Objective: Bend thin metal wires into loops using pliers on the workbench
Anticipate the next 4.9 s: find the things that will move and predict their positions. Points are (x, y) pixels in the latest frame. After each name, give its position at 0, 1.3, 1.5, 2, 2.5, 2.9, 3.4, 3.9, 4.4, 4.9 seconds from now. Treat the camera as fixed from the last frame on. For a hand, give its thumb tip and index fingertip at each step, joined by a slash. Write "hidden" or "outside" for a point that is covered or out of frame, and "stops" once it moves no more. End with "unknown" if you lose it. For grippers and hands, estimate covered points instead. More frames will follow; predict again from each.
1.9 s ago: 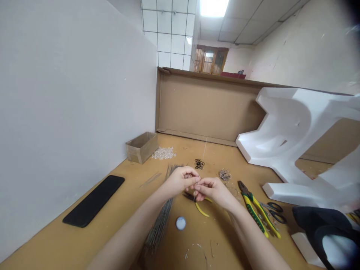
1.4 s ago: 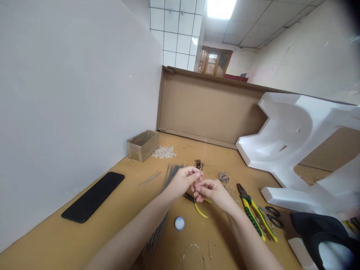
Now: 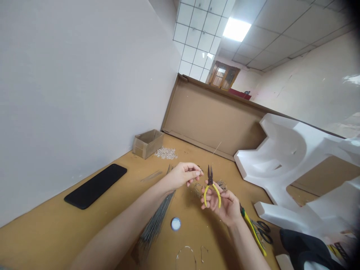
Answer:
thin metal wire: (204, 170) (204, 181) (204, 181) (203, 183) (203, 183) (202, 184) (203, 185) (201, 183) (202, 183) (205, 185)
left hand: (203, 173)/(203, 175) (205, 183)/(204, 187) (205, 183)/(204, 188) (204, 183)/(202, 189) (205, 183)/(203, 189) (205, 184)/(203, 190) (202, 186)/(203, 191) (202, 185)/(200, 189) (201, 183)/(203, 188) (205, 183)/(205, 189)
right hand: (220, 192)/(206, 183) (210, 193)/(201, 189) (210, 194)/(201, 190) (210, 194)/(202, 192) (208, 192)/(206, 197) (207, 192)/(206, 197) (203, 190)/(200, 194) (201, 188)/(201, 194) (206, 189)/(206, 195) (208, 190)/(205, 193)

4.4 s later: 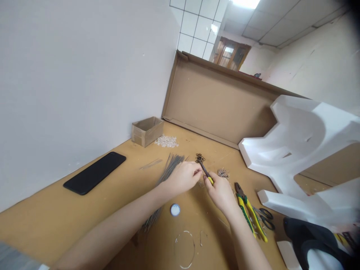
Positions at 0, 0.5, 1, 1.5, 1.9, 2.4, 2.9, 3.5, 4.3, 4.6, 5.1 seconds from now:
thin metal wire: (202, 172) (205, 174) (203, 174) (202, 172) (195, 175) (194, 174) (193, 173) (199, 175) stops
left hand: (200, 172)/(202, 176) (205, 172)/(204, 178) (204, 172)/(201, 178) (205, 172)/(204, 177) (197, 176)/(196, 177) (195, 175)/(194, 177) (193, 175)/(192, 176) (201, 174)/(200, 177) (200, 175)/(200, 179) stops
right hand: (206, 177)/(206, 184) (207, 178)/(204, 182) (206, 178)/(205, 183) (206, 177)/(207, 183) (203, 178)/(204, 179) (202, 179)/(202, 179) (200, 179)/(200, 182) stops

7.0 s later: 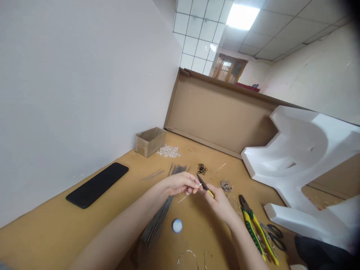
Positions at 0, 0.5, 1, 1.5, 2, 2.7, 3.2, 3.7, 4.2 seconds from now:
small yellow-handled needle-nose pliers: (206, 188) (204, 183) (198, 202) (202, 206) stops
thin metal wire: (201, 184) (196, 179) (194, 177) (204, 183) (203, 186) (206, 186) (211, 192) (214, 193) (208, 192)
left hand: (200, 187)/(202, 190) (195, 181)/(193, 184) (195, 178)/(196, 181) (198, 183)/(195, 190) (203, 179)/(204, 183) (208, 178)/(208, 180) (205, 195)/(201, 202) (209, 197)/(207, 201) (205, 191)/(205, 196)
right hand: (203, 190)/(201, 196) (202, 188)/(202, 193) (202, 195)/(201, 192) (214, 186)/(210, 185) (202, 188)/(201, 190) (210, 188)/(209, 190) (220, 191)/(217, 194) (225, 193)/(220, 194) (228, 191)/(223, 192)

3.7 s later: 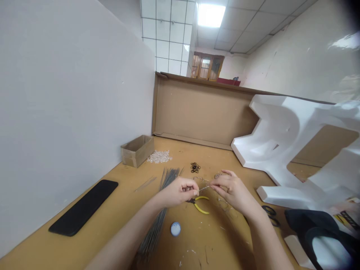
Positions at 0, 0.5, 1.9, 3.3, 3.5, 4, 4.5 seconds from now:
small yellow-handled needle-nose pliers: (197, 202) (197, 202) (197, 195) (204, 185) stops
thin metal wire: (203, 188) (197, 189) (182, 176) (196, 185) stops
left hand: (198, 193)/(197, 198) (194, 188)/(195, 193) (186, 171)/(188, 174) (196, 186)/(201, 187) (195, 185)/(200, 188) (196, 187)/(199, 190) (196, 186)/(199, 190)
right hand: (212, 186)/(209, 188) (215, 183)/(211, 185) (201, 200)/(199, 195) (206, 190)/(200, 193) (207, 192)/(202, 194) (204, 194)/(199, 197) (205, 194)/(202, 198)

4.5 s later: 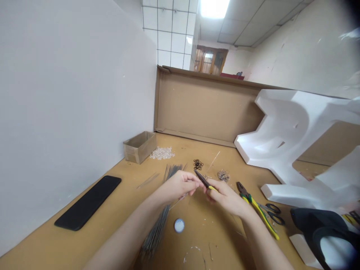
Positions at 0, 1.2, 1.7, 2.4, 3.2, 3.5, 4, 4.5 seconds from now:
thin metal wire: (202, 182) (196, 185) (197, 185) (196, 183) (195, 182) stops
left hand: (201, 184)/(204, 188) (199, 186)/(203, 191) (198, 185)/(202, 190) (198, 181)/(200, 188) (196, 180)/(198, 187) stops
right hand: (209, 192)/(207, 196) (204, 190)/(207, 200) (205, 191)/(201, 200) (204, 191)/(203, 200) (201, 187)/(200, 195) (201, 187)/(200, 195) (200, 181)/(200, 191) (201, 184)/(200, 193)

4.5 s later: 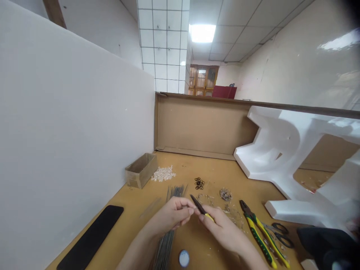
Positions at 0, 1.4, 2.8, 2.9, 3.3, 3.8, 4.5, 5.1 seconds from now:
small yellow-handled needle-nose pliers: (203, 211) (206, 205) (207, 205) (207, 205) (206, 201) (206, 205) (225, 189) (208, 205)
thin metal wire: (194, 208) (200, 204) (199, 204) (198, 204) (199, 202) (199, 205) (201, 209) (150, 204)
left hand: (195, 208)/(198, 214) (200, 203)/(200, 210) (198, 204)/(200, 208) (199, 203)/(200, 207) (200, 200)/(200, 206) (200, 205)/(199, 215) (198, 201)/(196, 209) (156, 198)/(155, 201)
right hand: (201, 213)/(201, 222) (204, 209)/(202, 219) (204, 207)/(202, 215) (203, 206)/(202, 214) (205, 202)/(206, 206) (204, 208)/(207, 220) (222, 192)/(228, 201) (206, 206)/(210, 214)

